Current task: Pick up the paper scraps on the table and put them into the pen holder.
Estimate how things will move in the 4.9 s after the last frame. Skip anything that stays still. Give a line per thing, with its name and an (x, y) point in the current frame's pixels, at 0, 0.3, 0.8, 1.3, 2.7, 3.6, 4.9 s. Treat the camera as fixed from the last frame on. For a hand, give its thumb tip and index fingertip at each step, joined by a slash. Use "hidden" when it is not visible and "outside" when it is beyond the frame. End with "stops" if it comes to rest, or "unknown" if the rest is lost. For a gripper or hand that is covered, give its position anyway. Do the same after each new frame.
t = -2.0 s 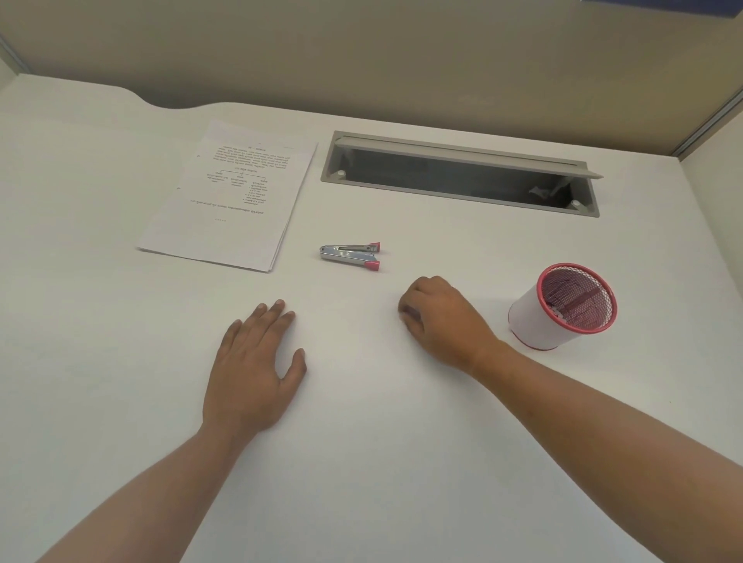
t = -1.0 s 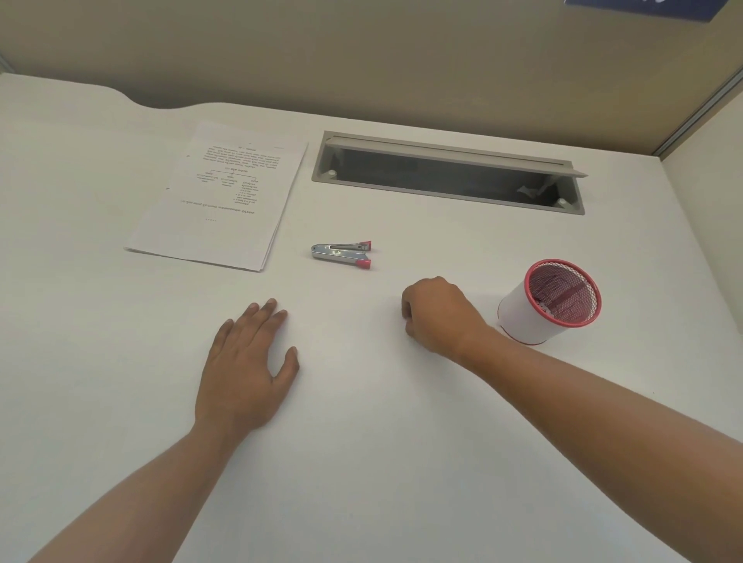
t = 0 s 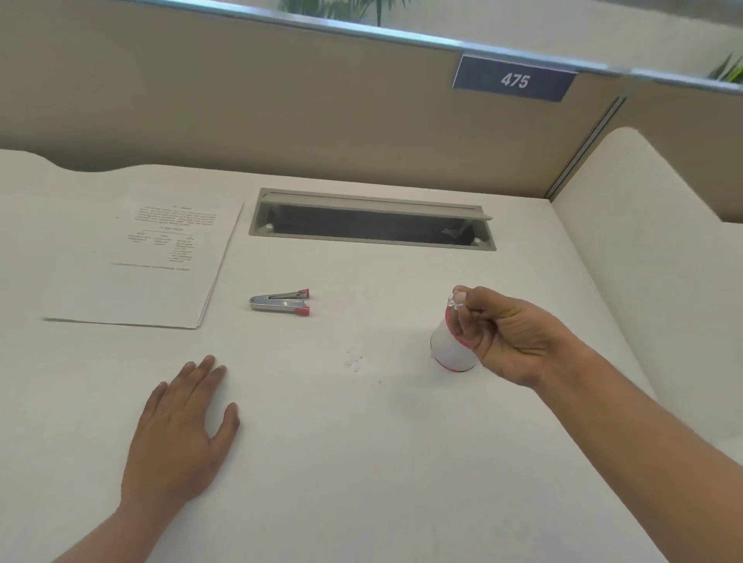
first bunch of white paper scraps: (456, 302) (487, 312) (477, 316) (471, 338) hidden hidden hidden
right hand: (451, 301)/(457, 298) (491, 315)/(488, 312) (498, 314)/(475, 313) (490, 324)/(477, 325) (487, 322)/(469, 307) (403, 359)/(393, 333) (375, 365)/(342, 359)

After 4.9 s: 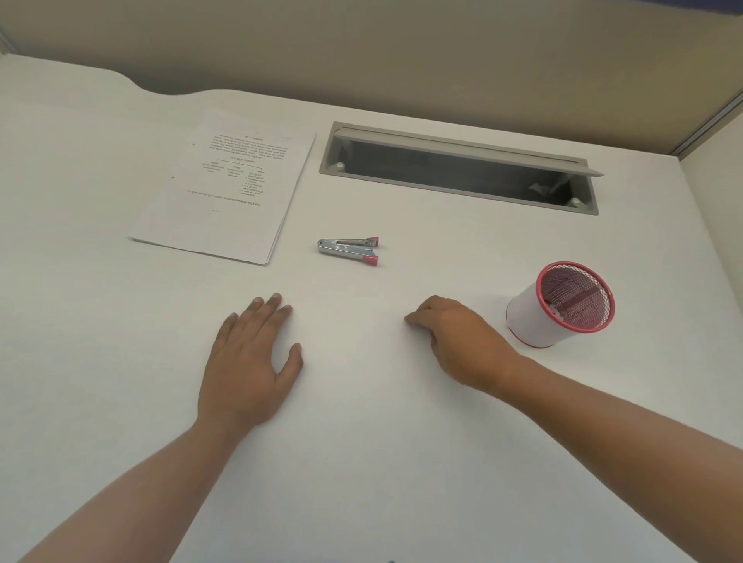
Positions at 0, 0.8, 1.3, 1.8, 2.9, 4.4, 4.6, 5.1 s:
second bunch of white paper scraps: (413, 319) (413, 319) (413, 319) hidden (592, 277) hidden hidden hidden
right hand: (444, 328)/(408, 316) (432, 329)/(416, 306) (435, 307)/(417, 304) (418, 326)/(401, 327) (606, 282)/(604, 279) (565, 278)/(549, 276) (479, 310)/(460, 308) (413, 323)/(394, 318)

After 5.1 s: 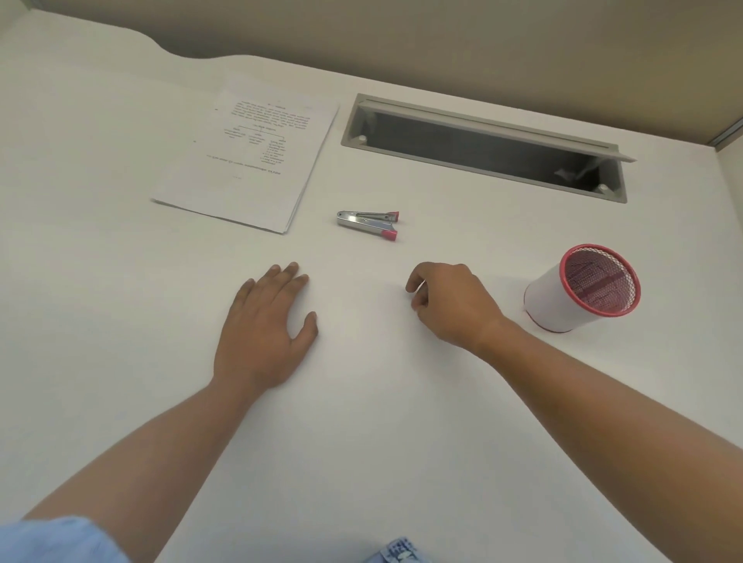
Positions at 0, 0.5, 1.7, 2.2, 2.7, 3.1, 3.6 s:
small pinch of tiny paper scraps: hidden hidden hidden (526, 257) (611, 275) hidden hidden
right hand: (430, 299)/(411, 293) (419, 306)/(408, 311) (441, 298)/(430, 305) (522, 265)/(530, 258) (626, 277)/(608, 272) (626, 278)/(598, 265) (628, 255)/(594, 255)

